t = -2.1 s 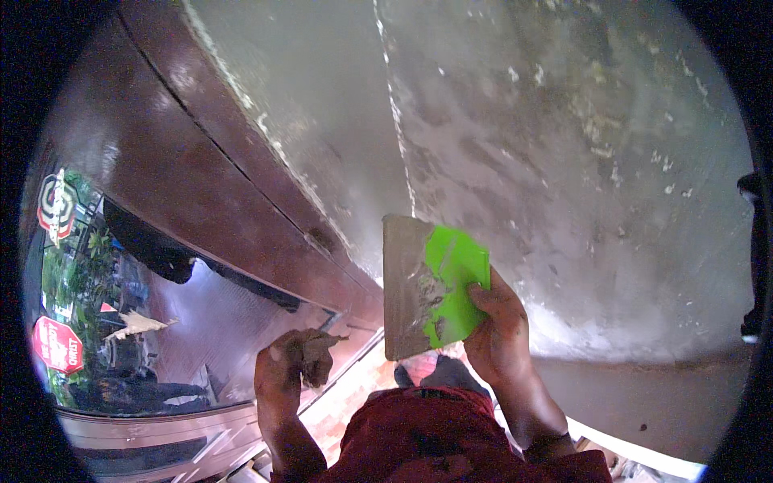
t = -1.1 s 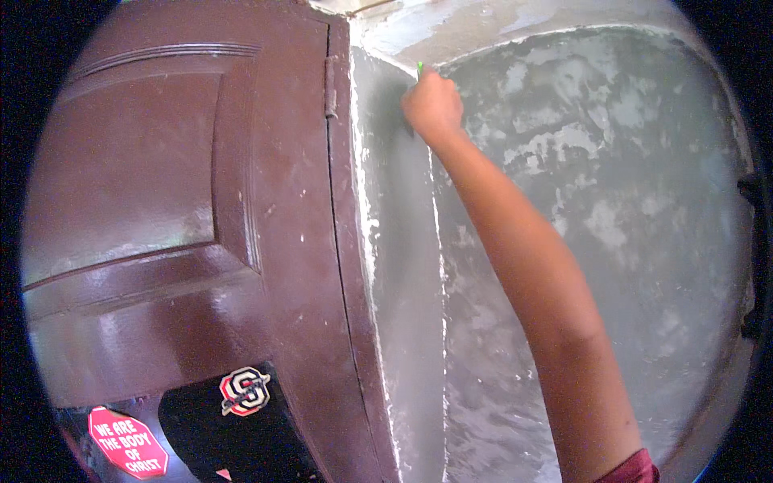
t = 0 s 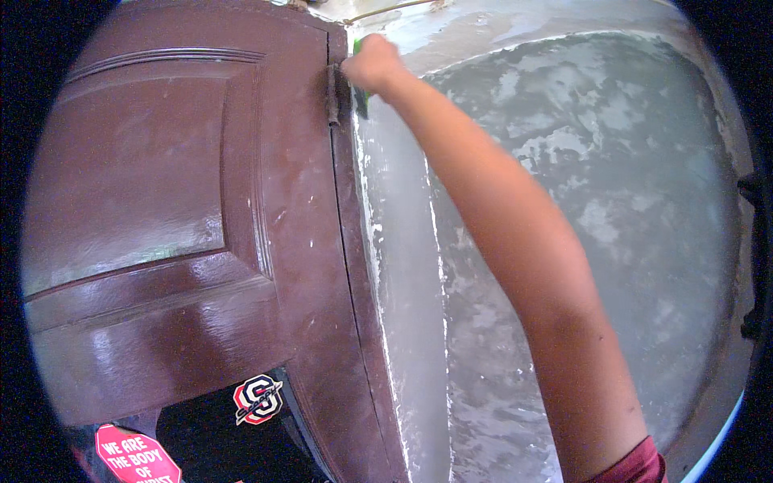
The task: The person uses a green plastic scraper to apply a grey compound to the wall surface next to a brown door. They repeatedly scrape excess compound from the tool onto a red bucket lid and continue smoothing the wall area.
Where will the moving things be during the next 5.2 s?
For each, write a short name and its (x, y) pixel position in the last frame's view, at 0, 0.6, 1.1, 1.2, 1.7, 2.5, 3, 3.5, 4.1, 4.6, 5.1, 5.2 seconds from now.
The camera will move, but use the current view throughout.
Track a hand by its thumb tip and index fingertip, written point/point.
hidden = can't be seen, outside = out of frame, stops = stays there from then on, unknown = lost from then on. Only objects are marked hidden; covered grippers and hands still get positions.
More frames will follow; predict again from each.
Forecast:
green plastic scraper: (359, 72) (416, 83) (343, 69) (351, 67) (391, 135) (434, 146) (420, 143) (332, 116) (427, 134) (341, 99) (422, 105) (402, 109)
right hand: (348, 65)/(361, 59) (420, 81)/(425, 76) (343, 90)/(348, 83) (358, 87)/(358, 78) (386, 159)/(383, 145) (440, 153)/(444, 134) (419, 152)/(420, 133) (345, 161)/(343, 140) (429, 141)/(430, 125) (351, 133)/(349, 116) (416, 131)/(418, 117) (405, 132)/(404, 118)

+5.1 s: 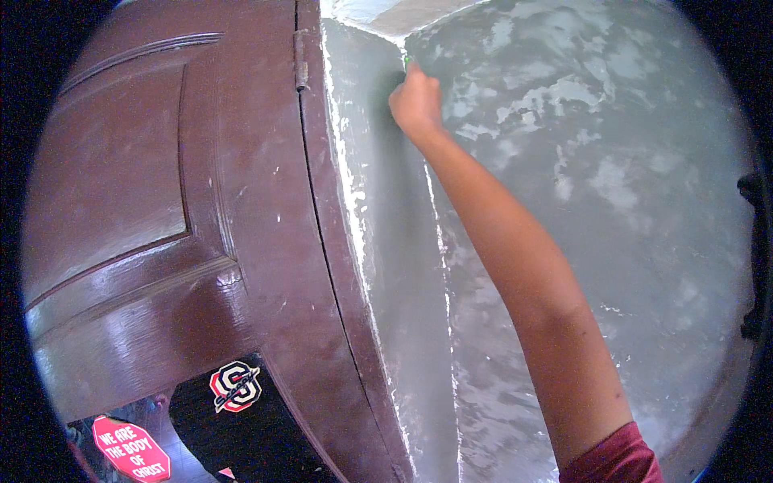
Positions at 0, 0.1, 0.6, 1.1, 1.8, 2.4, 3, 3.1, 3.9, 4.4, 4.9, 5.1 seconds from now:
green plastic scraper: (408, 63) (386, 69) (314, 38) (368, 56) (406, 35) (360, 25) (403, 34) (405, 41) (371, 27) outside (393, 33) (373, 31)
right hand: (404, 91)/(406, 77) (391, 92)/(390, 79) (329, 75)/(325, 48) (372, 70)/(371, 58) (402, 47)/(408, 31) (354, 42)/(364, 40) (408, 31)/(413, 25) (409, 42)/(416, 38) (369, 43)/(374, 40) (312, 10)/(316, 3) (394, 45)/(400, 46) (369, 50)/(372, 48)

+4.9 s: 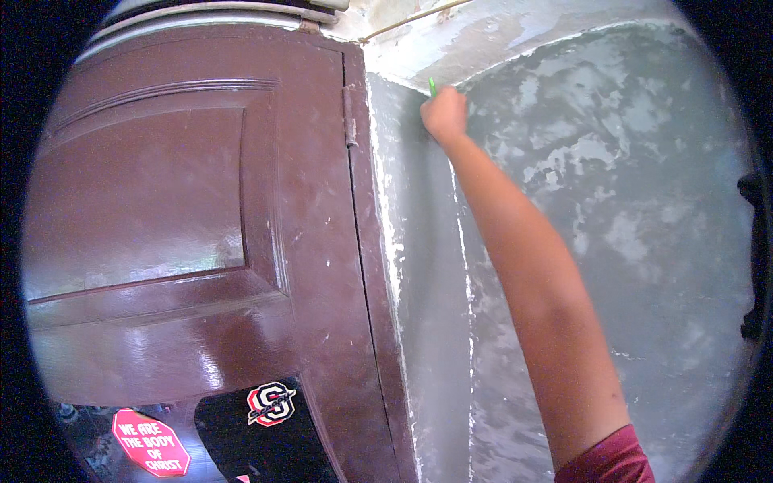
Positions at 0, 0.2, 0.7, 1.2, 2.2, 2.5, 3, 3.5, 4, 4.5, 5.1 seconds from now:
green plastic scraper: (431, 89) (413, 86) (364, 58) (414, 88) (451, 89) (430, 86) (400, 90) (380, 58) (437, 97) (377, 81) (445, 83)
right hand: (432, 102)/(437, 102) (409, 106)/(412, 103) (373, 87)/(369, 71) (414, 104)/(414, 101) (455, 94)/(457, 87) (429, 101)/(430, 93) (389, 101)/(395, 94) (382, 65)/(386, 53) (434, 102)/(437, 96) (367, 97)/(368, 92) (444, 86)/(444, 82)

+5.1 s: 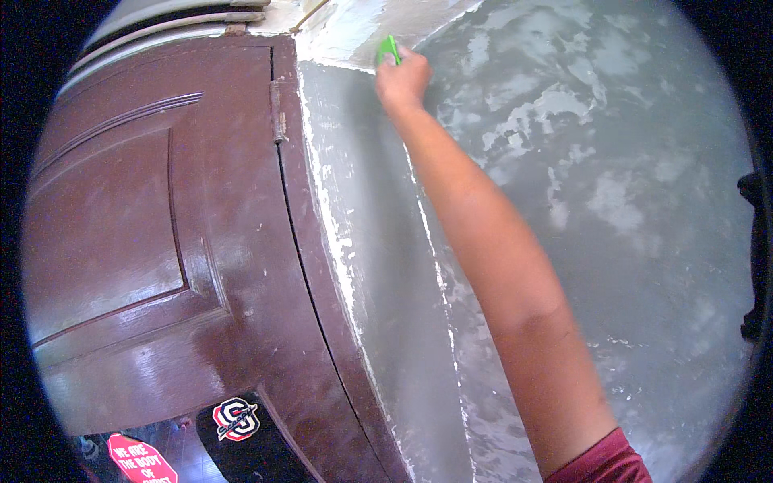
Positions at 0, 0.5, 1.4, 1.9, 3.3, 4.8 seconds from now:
green plastic scraper: (386, 57) (356, 83) (406, 93) (352, 95) (351, 113) (304, 124)
right hand: (384, 60)/(385, 56) (350, 88)/(350, 75) (410, 86)/(416, 73) (349, 107)/(347, 92) (346, 130)/(340, 112) (291, 148)/(284, 114)

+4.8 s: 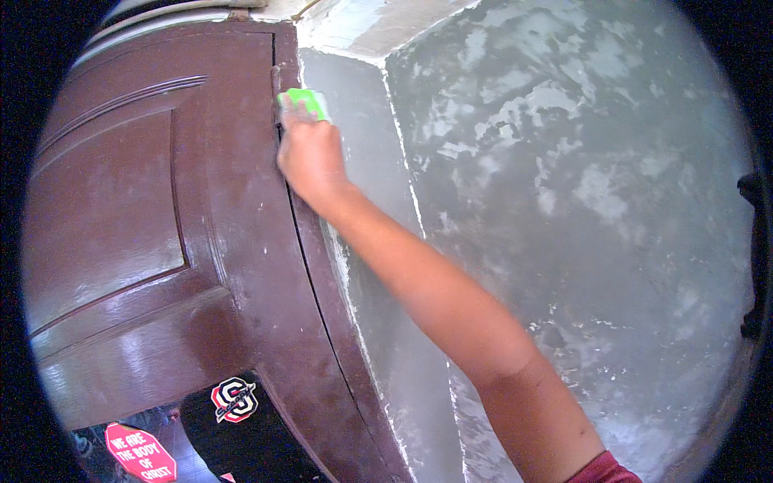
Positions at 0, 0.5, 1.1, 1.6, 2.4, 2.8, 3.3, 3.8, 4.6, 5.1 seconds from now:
green plastic scraper: (304, 109) (412, 94) (329, 132) (418, 132) (383, 169) (496, 463) outside outside outside outside
right hand: (291, 131)/(286, 98) (415, 100)/(422, 83) (322, 158)/(317, 128) (417, 133)/(421, 123) (383, 175)/(391, 153) (517, 458)/(513, 448) outside outside outside outside

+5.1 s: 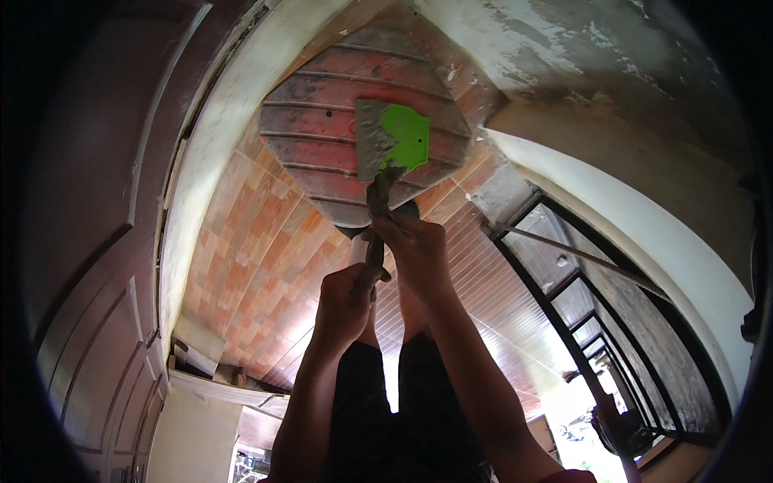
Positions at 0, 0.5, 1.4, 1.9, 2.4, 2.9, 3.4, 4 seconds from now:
left hand: (376, 269)/(382, 286) (367, 260)/(373, 285) (368, 242)/(380, 254) (375, 255)/(385, 274) (373, 260)/(378, 280) (368, 267)/(372, 274) (373, 275)/(378, 279) (364, 237)/(379, 251)
right hand: (381, 221)/(371, 221) (373, 205)/(365, 211) (390, 195)/(379, 192) (385, 247)/(367, 254) (367, 240)/(355, 259) (365, 229)/(357, 245) (361, 228)/(355, 249) (368, 234)/(356, 247)

